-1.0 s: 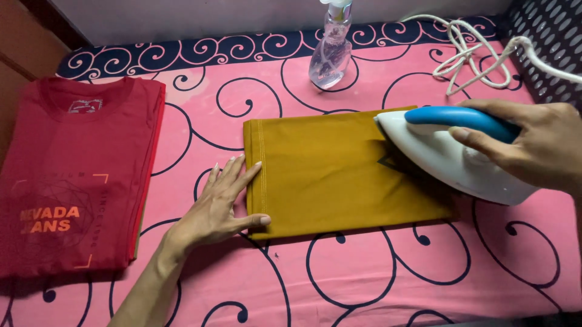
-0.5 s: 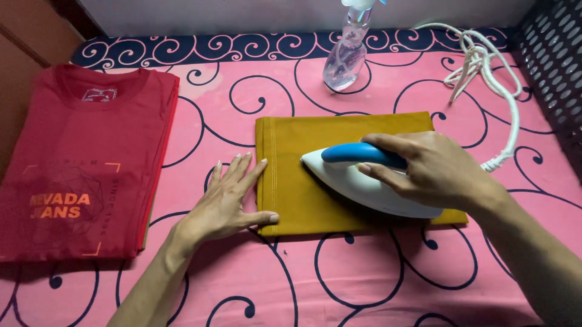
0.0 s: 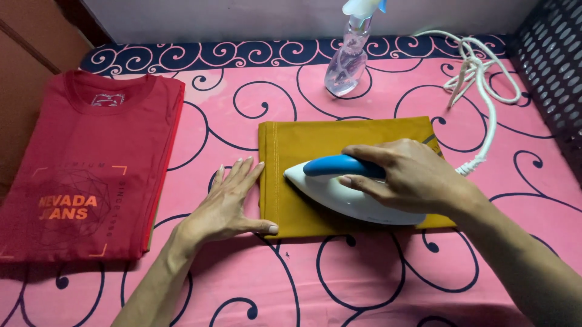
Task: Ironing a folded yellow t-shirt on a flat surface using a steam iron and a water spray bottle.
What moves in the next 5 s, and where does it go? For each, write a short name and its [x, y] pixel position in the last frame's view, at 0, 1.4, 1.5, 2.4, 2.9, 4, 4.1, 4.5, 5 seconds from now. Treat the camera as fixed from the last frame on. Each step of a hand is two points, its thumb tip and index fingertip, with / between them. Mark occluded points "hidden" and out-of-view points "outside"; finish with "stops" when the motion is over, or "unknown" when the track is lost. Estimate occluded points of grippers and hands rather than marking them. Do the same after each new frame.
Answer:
white steam iron with blue handle: [358, 189] [338, 177] [340, 189] [355, 238] [441, 206] [387, 137] [400, 136] [452, 137] [468, 142]
left hand: [280, 233]/[264, 165] [267, 240]/[248, 167] [266, 240]/[248, 167] [256, 241]/[246, 159] [294, 228]/[286, 172] [296, 154]/[285, 128] stops
right hand: [348, 177]/[341, 154] [324, 165]/[323, 146] [325, 178]/[323, 163] [356, 258]/[341, 230] [451, 213]/[432, 175] [367, 120]/[364, 104] [382, 119]/[382, 109] [441, 107]/[435, 110] [464, 111]/[467, 109]

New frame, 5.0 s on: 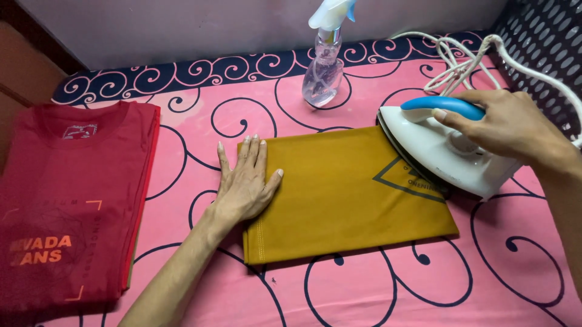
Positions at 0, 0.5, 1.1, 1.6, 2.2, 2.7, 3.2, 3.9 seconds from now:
white steam iron with blue handle: [448, 145] [448, 189] [473, 218] [491, 219] [477, 217] [469, 214] [443, 228] [508, 90]
left hand: [279, 170]/[263, 141] [299, 179]/[283, 145] [299, 180]/[283, 144] [300, 183]/[284, 148] [322, 211]/[311, 165] [274, 246]/[262, 198] [285, 276]/[274, 215] [281, 260]/[280, 237]
right hand: [440, 115]/[445, 112] [455, 187]/[446, 163] [486, 227]/[465, 193] [506, 221]/[482, 189] [491, 229]/[465, 200] [480, 216]/[467, 184] [453, 242]/[435, 212] [544, 70]/[550, 86]

